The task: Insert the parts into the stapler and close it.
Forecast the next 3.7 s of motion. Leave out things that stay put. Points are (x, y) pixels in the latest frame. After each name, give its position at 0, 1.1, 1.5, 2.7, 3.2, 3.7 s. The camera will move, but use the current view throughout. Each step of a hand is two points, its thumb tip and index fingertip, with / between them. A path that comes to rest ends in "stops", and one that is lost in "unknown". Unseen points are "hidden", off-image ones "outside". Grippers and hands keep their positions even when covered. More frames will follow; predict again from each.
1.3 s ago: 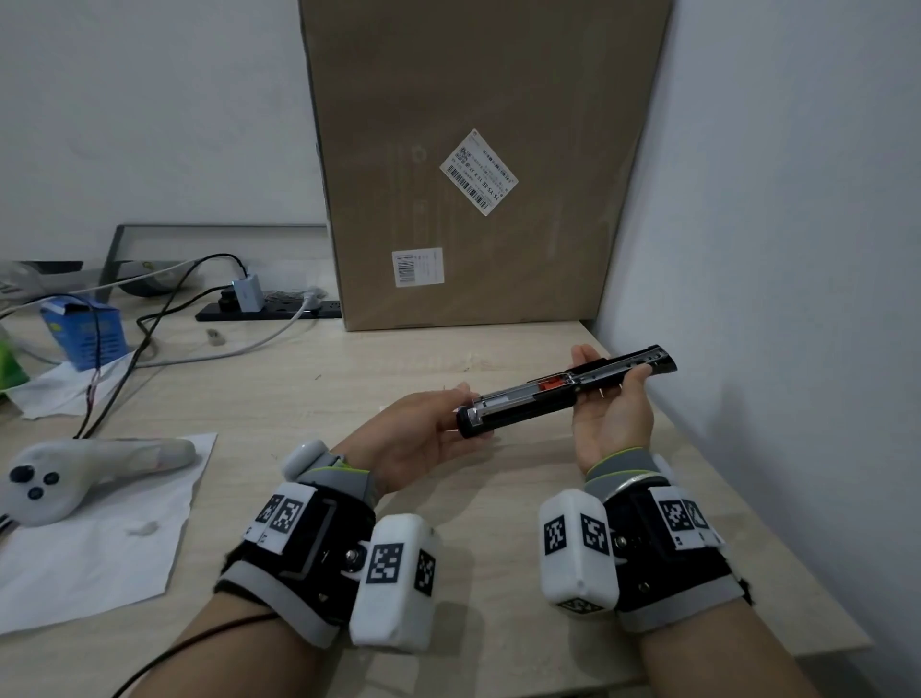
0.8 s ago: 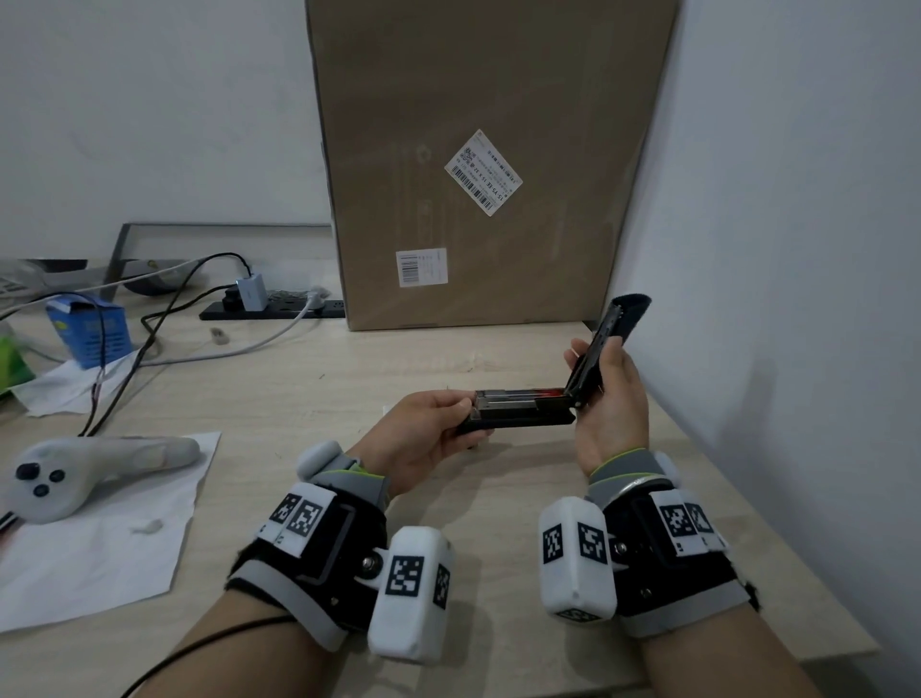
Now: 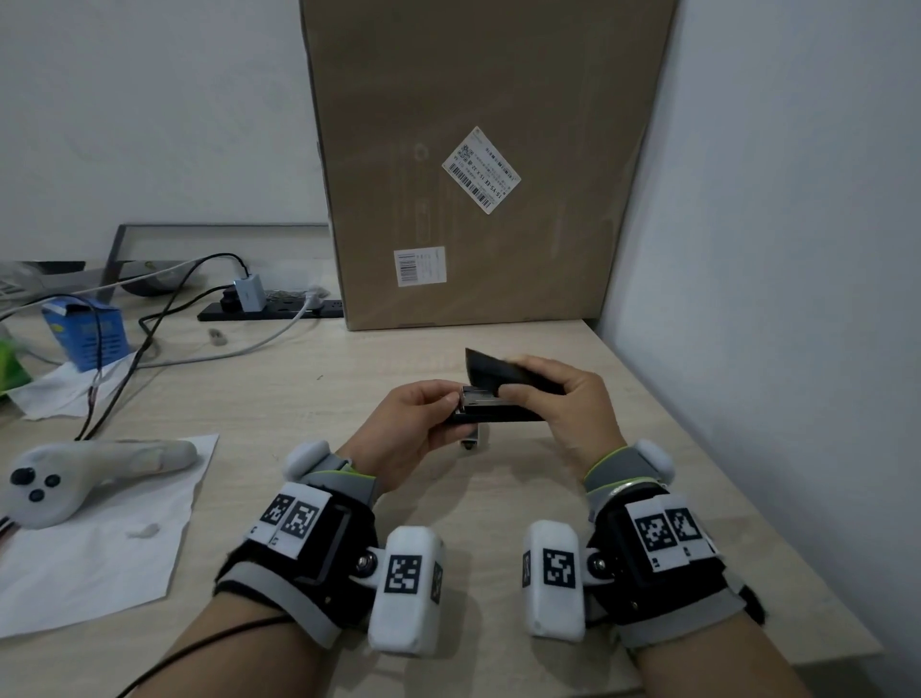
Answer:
black stapler: (509, 393) (486, 410) (485, 405) (561, 378) (573, 405) (573, 405)
small blue dotted staple box: (469, 438) (469, 438) (469, 438) (469, 438) (467, 420) (498, 412)
small white and pink staple box: hidden hidden hidden (416, 414) (424, 417) (445, 413)
left hand: (457, 396)/(477, 394) (456, 384)/(474, 406) (452, 361)/(474, 399) (415, 419)/(406, 393) (441, 435)/(411, 400) (461, 429)/(446, 387)
right hand: (500, 387)/(507, 358) (481, 414)/(480, 386) (488, 404)/(485, 388) (543, 376)/(546, 349) (463, 440)/(462, 394) (493, 430)/(488, 387)

